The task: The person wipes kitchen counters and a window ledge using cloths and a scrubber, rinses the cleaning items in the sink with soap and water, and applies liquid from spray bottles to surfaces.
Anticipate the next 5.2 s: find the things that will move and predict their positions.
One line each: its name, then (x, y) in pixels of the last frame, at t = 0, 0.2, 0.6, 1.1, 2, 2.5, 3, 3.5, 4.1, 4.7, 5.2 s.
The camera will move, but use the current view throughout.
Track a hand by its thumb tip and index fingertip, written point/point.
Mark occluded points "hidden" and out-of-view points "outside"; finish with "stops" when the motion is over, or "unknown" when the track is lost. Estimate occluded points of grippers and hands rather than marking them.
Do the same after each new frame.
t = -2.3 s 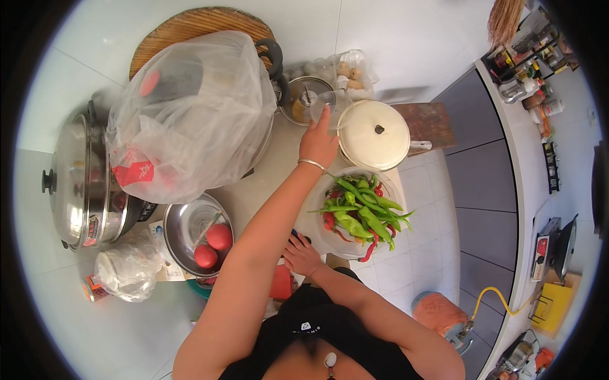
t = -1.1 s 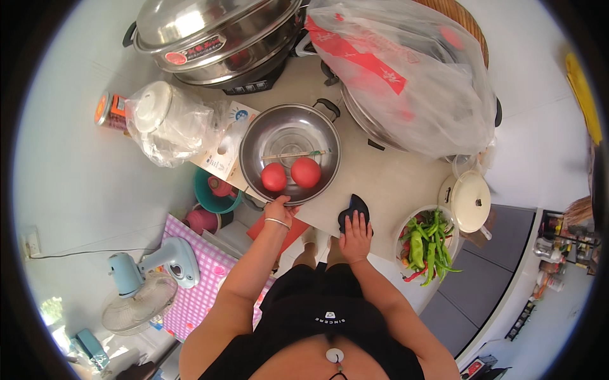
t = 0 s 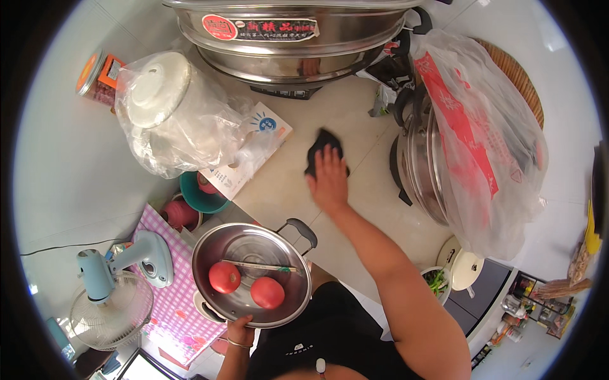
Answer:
black and blue cloth: (326, 153) (335, 119) (361, 90) (268, 185) (414, 221) (390, 257) (375, 271) (337, 260) (222, 344) (182, 332) (177, 332)
steel pan with two tomatoes: (252, 275) (252, 275) (247, 282) (233, 283) (313, 194) (314, 192) (313, 194) (313, 194) (313, 194) hidden hidden
left hand: (250, 319)/(242, 302) (250, 319)/(245, 304) (249, 325)/(244, 310) (235, 323)/(230, 306) (287, 230)/(285, 224) (294, 219)/(294, 217) (252, 286)/(256, 286) (257, 354)/(259, 352) (284, 374)/(287, 371) outside (311, 376)/(316, 372)
right hand: (309, 175)/(321, 152) (321, 133)/(332, 114) (336, 78)/(344, 73) (256, 210)/(260, 188) (403, 214)/(421, 212) (370, 258)/(390, 254) (359, 285)/(369, 271) (339, 266)/(333, 253) (225, 326)/(218, 322) (173, 318)/(176, 312) (197, 349)/(201, 346)

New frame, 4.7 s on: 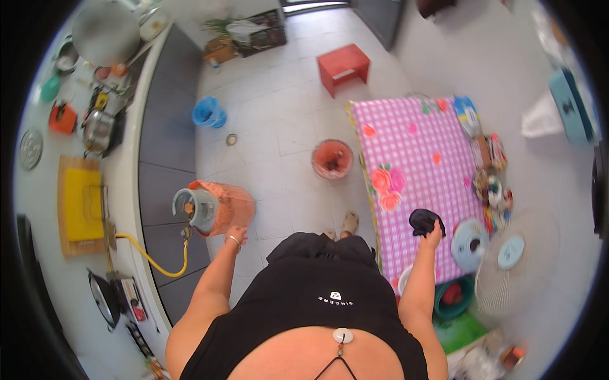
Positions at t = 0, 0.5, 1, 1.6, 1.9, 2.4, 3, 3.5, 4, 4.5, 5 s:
black and blue cloth: (425, 223) (424, 211) stops
grey scrubber: hidden hidden hidden hidden hidden hidden hidden (143, 2) (130, 41) (125, 57) (117, 70)
left hand: (246, 228)/(245, 230) (251, 255)/(250, 259) (203, 141)/(204, 146) (199, 150)/(200, 155) (191, 127)/(192, 128) (166, 87)/(167, 88) (184, 83)/(186, 87) (155, 63)/(154, 66) (140, 70)/(139, 73) (113, 53)/(112, 53) (108, 68)/(108, 68)
right hand: (437, 219)/(433, 219) (371, 161)/(368, 165) (335, 122)/(336, 127) (273, 37)/(275, 40) (217, 25)/(219, 27) (165, 3)/(164, 0) (161, 5)/(162, 3) (146, 0)/outside (131, 35)/(130, 40) (124, 54)/(123, 57) (115, 66)/(115, 69)

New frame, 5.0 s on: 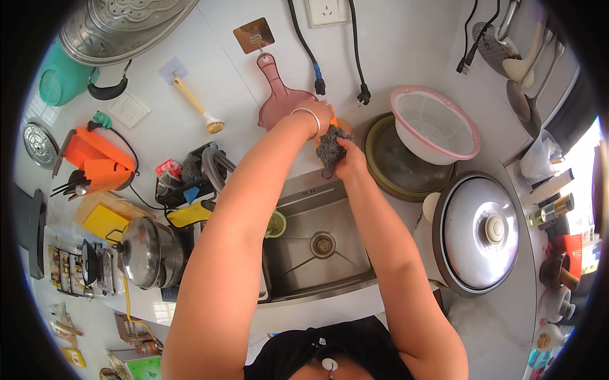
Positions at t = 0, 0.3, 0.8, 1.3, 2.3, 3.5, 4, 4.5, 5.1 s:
grey scrubber: (331, 149) (331, 143) (330, 144) (334, 177) (320, 262) (143, 340) (129, 359) outside outside
left hand: (319, 122)/(328, 112) (317, 124)/(330, 114) (316, 125)/(329, 116) (344, 139)/(348, 129) outside outside outside outside outside
right hand: (340, 139)/(335, 133) (341, 133)/(333, 130) (340, 133)/(331, 131) (340, 159)/(334, 152) (317, 257)/(314, 252) (138, 336)/(138, 335) (125, 357)/(126, 357) outside outside

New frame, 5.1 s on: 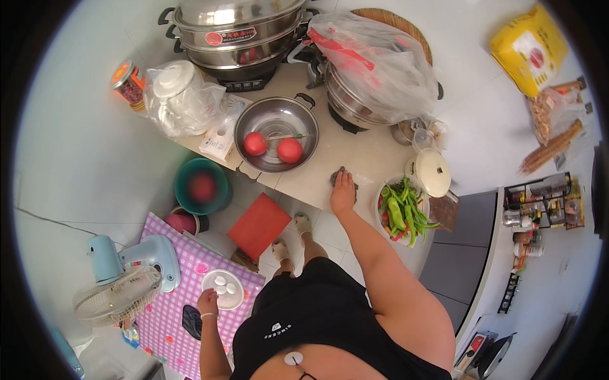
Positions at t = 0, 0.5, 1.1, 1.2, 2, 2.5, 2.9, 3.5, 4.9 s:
grey scrubber: (342, 180) (344, 167) (342, 162) (338, 163) (331, 159) (328, 156) (340, 145) (372, 153) (357, 187)
left hand: (215, 294)/(214, 291) (238, 309)/(238, 309) (235, 296)/(236, 296) (236, 299)/(237, 300) (240, 293)/(241, 294) (242, 286)/(243, 286) (241, 290)/(242, 290) (235, 285)/(237, 284) (232, 285)/(232, 284)
right hand: (340, 184)/(343, 170) (345, 174)/(346, 161) (345, 164)/(346, 152) (337, 168)/(337, 155) (332, 163)/(328, 149) (327, 161)/(325, 147) (339, 150)/(341, 137) (363, 158)/(369, 152) (352, 192)/(361, 181)

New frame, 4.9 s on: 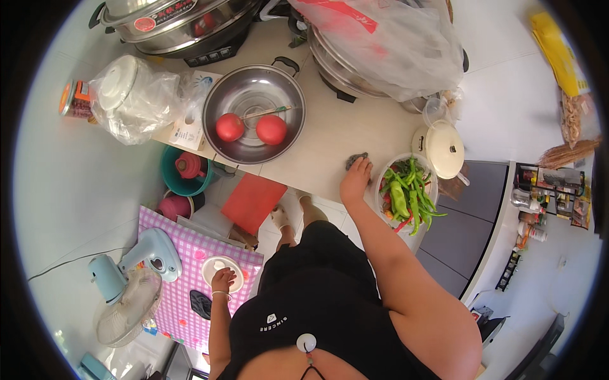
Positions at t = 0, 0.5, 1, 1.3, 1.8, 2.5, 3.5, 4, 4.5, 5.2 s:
black and blue cloth: (201, 304) (201, 304) (201, 304) (201, 304) (201, 304) (206, 302) (262, 207) (309, 170) (312, 112) (341, 127)
grey scrubber: (357, 161) (322, 147) (327, 123) (317, 141) (341, 155) (335, 177) (456, 214) (463, 239) (459, 246) (443, 267)
left hand: (229, 271)/(230, 268) (240, 250)/(242, 248) (274, 184)/(282, 186) (257, 240)/(259, 240) (234, 298)/(233, 300) (221, 300)/(222, 306) (234, 211)/(239, 196) (322, 172)/(300, 158) (328, 112)/(306, 100) (356, 137)/(343, 119)
right hand: (352, 167)/(362, 154) (320, 161)/(317, 143) (329, 135)/(324, 119) (319, 144)/(312, 131) (350, 165)/(339, 148) (342, 184)/(333, 168) (457, 225)/(460, 210) (464, 247)/(467, 232) (463, 254)/(466, 241) (446, 275)/(449, 262)

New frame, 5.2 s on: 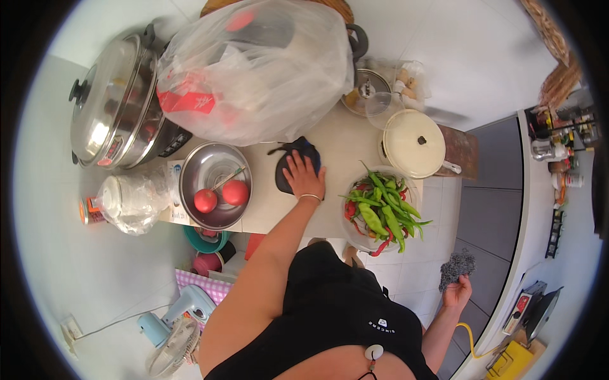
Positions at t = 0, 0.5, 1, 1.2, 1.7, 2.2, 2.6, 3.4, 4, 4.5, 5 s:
black and blue cloth: (298, 165) (347, 134) (298, 191) (291, 197) (303, 196) (292, 191) (292, 195) (295, 209) (320, 219) (351, 224) (345, 219)
grey scrubber: (457, 269) (453, 289) (445, 277) (434, 276) (430, 272) (427, 270) (431, 272) (433, 279) (433, 281) (434, 284) (436, 285)
bowl of green and red peppers: (381, 209) (381, 209) (381, 209) (381, 209) (381, 209) (381, 209) (381, 209) (335, 166) stops
left hand: (320, 166)/(302, 154) (366, 152)/(360, 136) (313, 216)/(309, 195) (313, 219)/(303, 200) (313, 221)/(309, 194) (320, 209)/(303, 188) (342, 222)/(343, 213) (294, 198)/(284, 177) (328, 223)/(306, 208) (358, 231)/(340, 214) (353, 233)/(342, 216)
right hand: (460, 278)/(464, 261) (455, 298)/(461, 285) (448, 286)/(453, 269) (440, 284)/(440, 265) (436, 280)/(435, 261) (433, 277)/(435, 259) (436, 278)/(436, 261) (439, 284)/(439, 268) (439, 286)/(438, 270) (439, 290)/(439, 275) (440, 289)/(440, 276)

